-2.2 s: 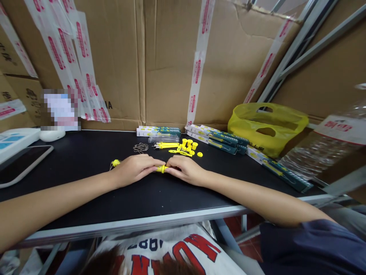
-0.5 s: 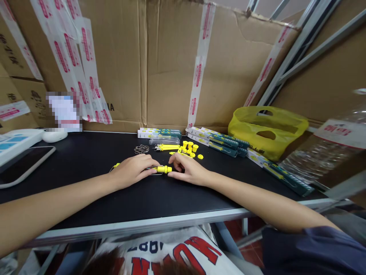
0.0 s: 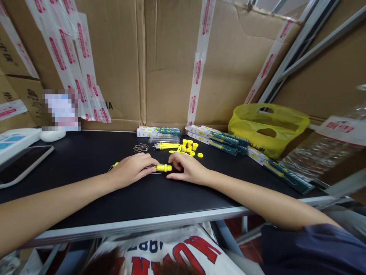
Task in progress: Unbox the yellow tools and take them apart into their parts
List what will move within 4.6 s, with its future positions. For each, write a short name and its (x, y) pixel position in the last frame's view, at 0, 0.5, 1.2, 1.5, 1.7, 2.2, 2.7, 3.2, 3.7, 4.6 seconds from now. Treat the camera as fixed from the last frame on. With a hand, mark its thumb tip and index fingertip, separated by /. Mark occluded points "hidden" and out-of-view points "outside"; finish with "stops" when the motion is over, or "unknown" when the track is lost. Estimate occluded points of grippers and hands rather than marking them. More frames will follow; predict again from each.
yellow tool with plunger rod: (141, 167) (141, 167) (141, 167) (141, 167) (141, 167) (141, 166) (140, 167) (141, 167) (141, 168) (132, 165)
small yellow end cap: (169, 168) (170, 167) (169, 168) (171, 168) (171, 168) (172, 166) (201, 155) (191, 156) stops
yellow flanged plug: (162, 168) (162, 167) (162, 168) (163, 168) (162, 168) (162, 167) (162, 168) (163, 168) (163, 170) (160, 154)
clear plastic tube: hidden hidden hidden hidden hidden hidden hidden hidden (150, 169) (144, 161)
bent metal wire: hidden hidden hidden hidden hidden hidden hidden hidden (154, 175) (157, 166)
left hand: (156, 169)/(159, 166) (156, 169)/(159, 166) (156, 170)/(160, 167) (156, 170)/(161, 167) (157, 170)/(161, 166) (155, 169)/(159, 165) (156, 169)/(159, 166) (155, 170)/(159, 165) (147, 166)/(159, 163) (152, 162)/(158, 152)
right hand: (168, 174)/(170, 167) (169, 175)/(170, 166) (168, 171)/(170, 170) (169, 172)/(170, 168) (168, 174)/(169, 166) (171, 170)/(175, 167) (201, 157)/(205, 153) (198, 158)/(205, 153) (179, 161)/(184, 160) (158, 166)/(159, 168)

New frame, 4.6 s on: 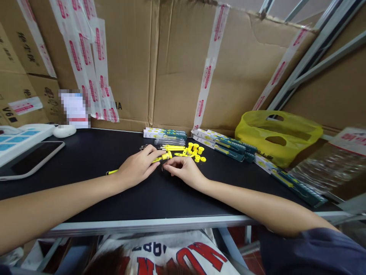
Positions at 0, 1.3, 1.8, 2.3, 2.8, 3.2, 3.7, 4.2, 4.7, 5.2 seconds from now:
yellow flanged plug: (167, 156) (168, 166) (167, 167) (167, 170) (167, 169) (167, 168) (167, 169) (165, 166) (169, 164) (168, 172)
bent metal wire: (163, 167) (171, 175) (171, 176) (172, 178) (172, 177) (172, 177) (172, 177) (171, 175) (172, 173) (177, 176)
left hand: (159, 163)/(165, 153) (162, 170)/(163, 165) (163, 170)/(160, 167) (163, 174)/(159, 170) (163, 173)/(160, 170) (163, 172)/(159, 168) (164, 173)/(157, 169) (163, 171)/(156, 168) (161, 167)/(155, 164) (162, 172)/(165, 169)
right hand: (165, 167)/(165, 170) (171, 169)/(168, 164) (170, 169)/(166, 168) (170, 170)/(169, 172) (170, 170)/(169, 172) (170, 169)/(167, 170) (171, 169)/(165, 169) (171, 166)/(164, 168) stops

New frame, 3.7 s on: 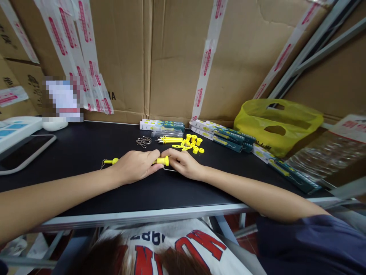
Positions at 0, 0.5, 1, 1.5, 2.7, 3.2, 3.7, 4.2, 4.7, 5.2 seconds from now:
yellow tool with plunger rod: (136, 161) (133, 162) (134, 159) (130, 161) (127, 161) (130, 160) (135, 159) (136, 159) (141, 158) (150, 151)
yellow flanged plug: (164, 160) (162, 158) (166, 156) (165, 164) (165, 164) (200, 132) (203, 142) (204, 143) (204, 143) hidden
clear plastic tube: hidden hidden (149, 156) hidden (146, 161) (147, 161) (152, 161) (153, 161) (154, 157) (164, 147)
flat yellow slotted piece: hidden hidden hidden hidden (150, 162) (150, 161) (154, 162) (156, 162) (163, 158) (175, 145)
left hand: (161, 164)/(154, 161) (160, 163)/(153, 160) (158, 159)/(152, 156) (159, 164)/(162, 161) (157, 165)/(157, 157) (152, 164)/(153, 161) (152, 165)/(156, 158) (155, 164)/(157, 161) (157, 161)/(159, 153) (153, 151)/(151, 153)
right hand: (168, 160)/(162, 161) (168, 158)/(161, 160) (171, 159)/(166, 160) (171, 158)/(165, 159) (165, 169)/(168, 161) (200, 136)/(204, 134) (204, 144)/(204, 142) (200, 130)/(205, 134) (170, 163)/(171, 159) (180, 148)/(180, 143)

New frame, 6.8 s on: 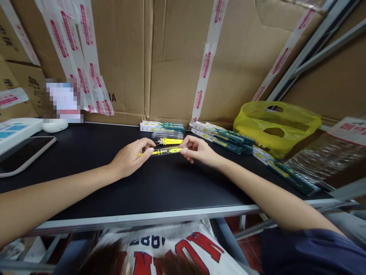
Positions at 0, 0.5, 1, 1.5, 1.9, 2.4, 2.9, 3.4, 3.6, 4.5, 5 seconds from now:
yellow tool with plunger rod: (151, 154) (151, 157) (150, 155) (150, 157) (150, 157) (151, 157) (151, 158) (152, 155) (152, 156) (152, 153) (154, 163)
clear plastic tube: (169, 151) (174, 155) (172, 151) (173, 154) (173, 154) (174, 154) (176, 154) (176, 152) (177, 152) (187, 136) (198, 123)
flat yellow slotted piece: (175, 150) (176, 155) (174, 151) (175, 154) (175, 155) (176, 155) (179, 154) (180, 152) (179, 152) (179, 143) (178, 163)
left hand: (152, 149)/(154, 149) (158, 157)/(149, 162) (158, 154)/(149, 160) (158, 155)/(149, 162) (159, 156)/(149, 162) (158, 156)/(149, 162) (156, 158)/(154, 160) (159, 156)/(160, 155) (159, 156)/(159, 155) (157, 154)/(156, 157) (157, 162)/(156, 162)
right hand: (180, 153)/(183, 150) (174, 160)/(174, 152) (187, 145)/(189, 143) (193, 146)/(191, 146) (194, 149)/(190, 149) (184, 149)/(181, 150) (178, 158)/(176, 155) (180, 157)/(179, 153) (182, 156)/(182, 153) (206, 121)/(202, 126) (203, 114)/(198, 116)

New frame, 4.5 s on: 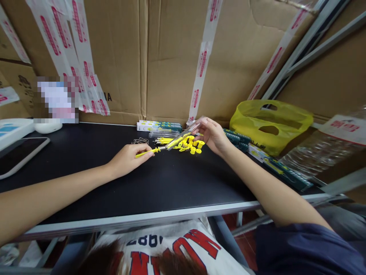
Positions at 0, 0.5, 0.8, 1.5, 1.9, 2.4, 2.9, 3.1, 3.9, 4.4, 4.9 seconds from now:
yellow tool with plunger rod: (149, 153) (152, 163) (151, 163) (151, 162) (151, 162) (149, 156) (145, 163) stops
clear plastic tube: (184, 135) (195, 122) (158, 124) (156, 130) (165, 131) stops
flat yellow slotted piece: (176, 142) (175, 162) (175, 162) (175, 162) (174, 162) (172, 155) (168, 161) (170, 163) (167, 169) (168, 167) (165, 165)
left hand: (154, 154)/(153, 157) (154, 161)/(153, 162) (154, 163)/(154, 163) (153, 162)/(153, 163) (153, 162)/(153, 163) (152, 158)/(152, 157) (157, 164)/(159, 164) (158, 166)/(161, 166) (159, 170)/(162, 171) (158, 167)/(156, 170) (157, 167)/(156, 169)
right hand: (202, 120)/(199, 125) (199, 113)/(194, 116) (160, 127)/(158, 123) (157, 131)/(154, 127) (164, 138)/(162, 138) (171, 158)/(171, 161) (169, 163)/(165, 162) (167, 168)/(165, 163) (166, 170)/(171, 181) (163, 172)/(167, 168) (164, 169)/(167, 171)

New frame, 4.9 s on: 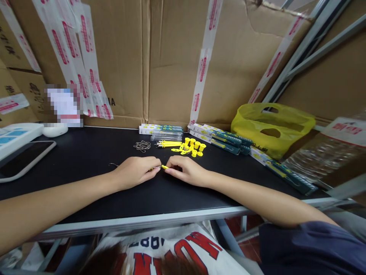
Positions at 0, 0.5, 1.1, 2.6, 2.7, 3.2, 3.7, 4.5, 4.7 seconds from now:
yellow tool with plunger rod: (146, 167) (146, 168) (149, 168) (154, 169) (156, 167) (160, 155) (149, 147) (149, 157) (150, 158)
flat yellow slotted piece: (166, 168) (166, 167) (174, 151) (179, 151) stops
left hand: (158, 169)/(158, 171) (158, 170)/(154, 174) (158, 170)/(158, 171) (158, 172)/(163, 165) (157, 169)/(162, 163) (151, 155)/(155, 150) (151, 155)/(153, 154) (155, 160)/(152, 160) (156, 161)/(153, 161)
right hand: (166, 172)/(169, 174) (166, 169)/(166, 174) (174, 152)/(175, 157) (164, 174)/(168, 172) (166, 171)/(170, 171) (181, 158)/(179, 156) (199, 161)/(196, 158) (202, 156)/(200, 156) (197, 155)/(197, 152)

